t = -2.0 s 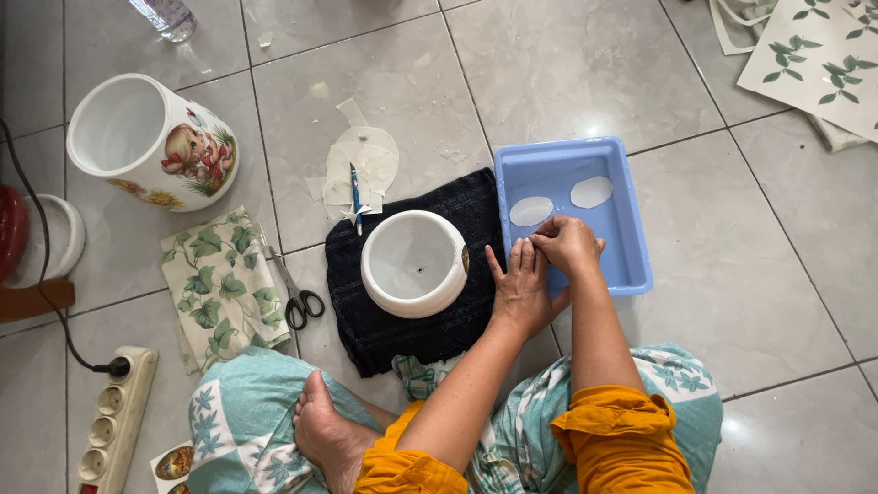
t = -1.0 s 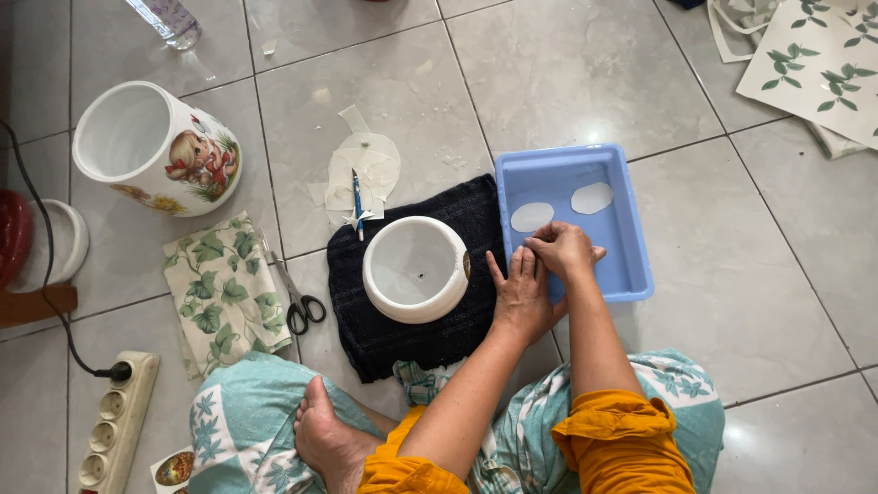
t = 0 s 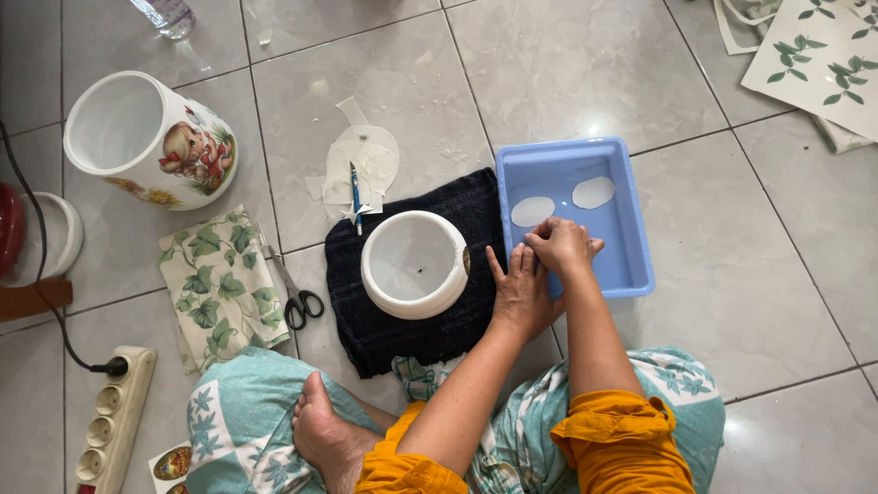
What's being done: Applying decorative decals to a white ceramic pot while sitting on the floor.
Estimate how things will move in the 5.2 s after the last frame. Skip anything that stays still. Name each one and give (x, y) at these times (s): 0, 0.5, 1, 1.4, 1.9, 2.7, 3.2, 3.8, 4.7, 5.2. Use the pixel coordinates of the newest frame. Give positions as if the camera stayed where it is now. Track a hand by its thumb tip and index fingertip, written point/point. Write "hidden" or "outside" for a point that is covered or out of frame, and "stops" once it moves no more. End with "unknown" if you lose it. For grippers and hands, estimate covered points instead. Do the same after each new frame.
oval red and gold decal: hidden hidden hidden hidden hidden (545, 240) (547, 237) (553, 237) (579, 241) (597, 251)
left hand: (568, 292)/(546, 257) (574, 291)/(544, 246) (570, 293)/(542, 246) (570, 292)/(541, 246) (574, 289)/(542, 245) (572, 290)/(550, 249) (573, 290)/(553, 247) (575, 291)/(552, 251) (550, 316)/(556, 271) (429, 309)/(422, 295)
right hand: (531, 239)/(534, 239) (537, 235)/(543, 233) (545, 234)/(547, 231) (537, 238)/(542, 232) (539, 237)/(547, 232) (553, 235)/(553, 231) (556, 234)/(555, 231) (556, 231)/(556, 226) (585, 231)/(584, 223) (601, 239)/(601, 233)

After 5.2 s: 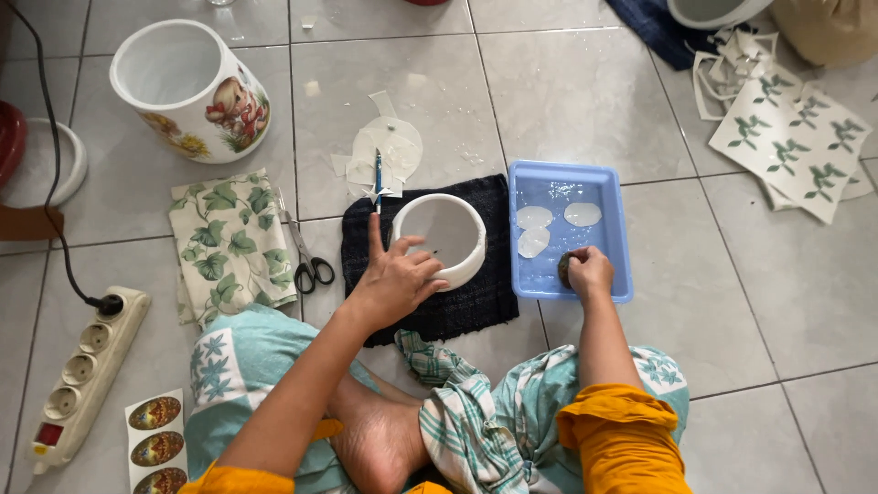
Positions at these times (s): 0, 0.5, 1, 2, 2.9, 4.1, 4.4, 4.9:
small white footed ceramic pot: (439, 242) (431, 261) (412, 255) (407, 258) (401, 262) (417, 258) stops
oval red and gold decal: (567, 270) (539, 276) (425, 262) (413, 247) (428, 243) (420, 249) stops
left hand: (447, 281)/(438, 270) (416, 235)/(430, 247) (378, 199)/(424, 222) (395, 215)/(415, 233) (384, 219)/(389, 248) (409, 227)/(416, 245) (409, 232)/(411, 248) (403, 222)/(414, 246)
right hand: (572, 261)/(572, 256) (547, 264)/(548, 258) (429, 248)/(428, 239) (430, 244)/(413, 227) (425, 305)/(453, 269) (478, 214)/(465, 235) (402, 215)/(399, 221) (412, 266)/(403, 234)

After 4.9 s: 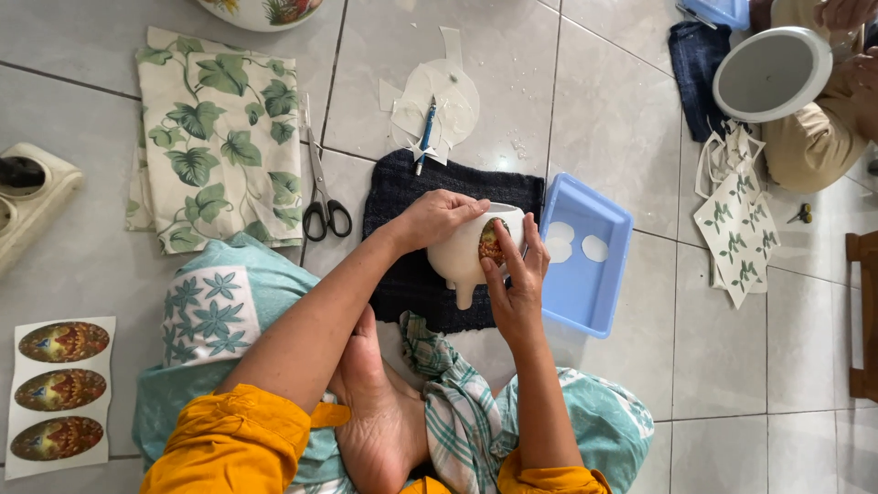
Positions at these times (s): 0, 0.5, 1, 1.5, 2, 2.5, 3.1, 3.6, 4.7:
small white footed ceramic pot: (476, 248) (477, 247) (474, 246) (480, 246) (492, 248) (490, 248) (489, 246) (473, 247) (506, 255)
oval red and gold decal: (491, 244) (493, 246) (476, 249) (484, 247) (517, 242) (514, 242) (512, 244) (523, 238) (523, 255)
left hand: (491, 205)/(482, 231) (485, 197)/(476, 226) (486, 222)/(468, 237) (471, 208)/(470, 222) (484, 207)/(505, 213) (483, 205)/(505, 213) (488, 207)/(504, 218) (472, 198)/(460, 218) (502, 214)/(520, 225)
right hand: (486, 258)/(497, 224) (521, 259)/(545, 227) (467, 276)/(526, 245) (495, 283)/(523, 252) (516, 258)/(535, 226) (515, 254)/(527, 222) (515, 256)/(536, 223) (481, 286)/(506, 282) (538, 287)/(548, 260)

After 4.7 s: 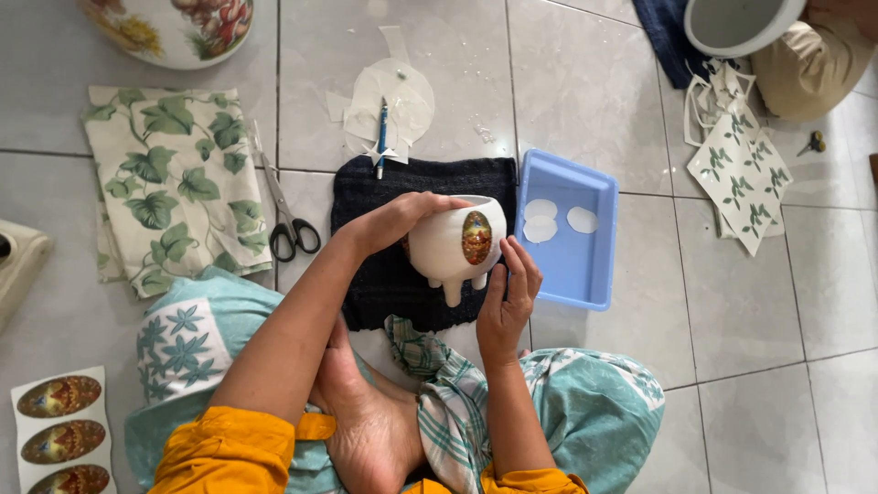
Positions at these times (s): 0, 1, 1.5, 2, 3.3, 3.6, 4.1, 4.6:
small white footed ceramic pot: (458, 240) (438, 239) (452, 246) (492, 269) (477, 339) (471, 312) (480, 279) (483, 274)
oval red and gold decal: (476, 237) (471, 233) (495, 238) (531, 258) (498, 289) (500, 256) (514, 278) (523, 253)
left hand: (443, 200)/(470, 208) (435, 187)/(461, 207) (452, 224)/(473, 225) (565, 245)/(544, 237) (426, 298)/(446, 233) (417, 277)/(429, 225) (427, 255)/(428, 211) (430, 256)/(431, 215)
right hand: (499, 267)/(502, 238) (465, 253)/(472, 220) (476, 301)/(479, 280) (471, 287)/(485, 263) (453, 330)/(472, 297) (456, 321)/(469, 296) (458, 299)/(466, 275) (465, 292)/(467, 268)

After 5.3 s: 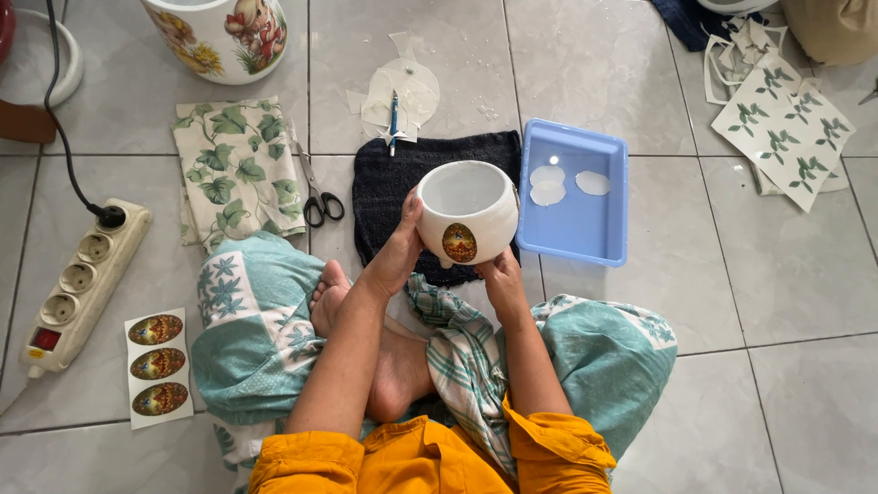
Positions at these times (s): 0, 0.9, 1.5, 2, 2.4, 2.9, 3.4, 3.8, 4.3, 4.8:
small white footed ceramic pot: (466, 213) (467, 193) (463, 183) (463, 183) (463, 183) (463, 183) (463, 183) (463, 183) (463, 183) (451, 184)
left hand: (417, 195)/(426, 176) (442, 188)/(425, 157) (394, 184)/(396, 174) (412, 219)/(411, 216) (420, 226)/(422, 222) (419, 228)/(422, 224) (422, 227)/(426, 223) (421, 226)/(425, 223) (407, 213)/(402, 188) (458, 212)/(465, 196)
right hand: (476, 259)/(478, 245) (460, 235)/(485, 208) (478, 239)/(483, 219) (489, 235)/(492, 217) (493, 236)/(493, 223) (485, 215)/(510, 198) (477, 224)/(504, 205) (470, 230)/(496, 212) (486, 239)/(496, 215) (494, 244)/(496, 213)

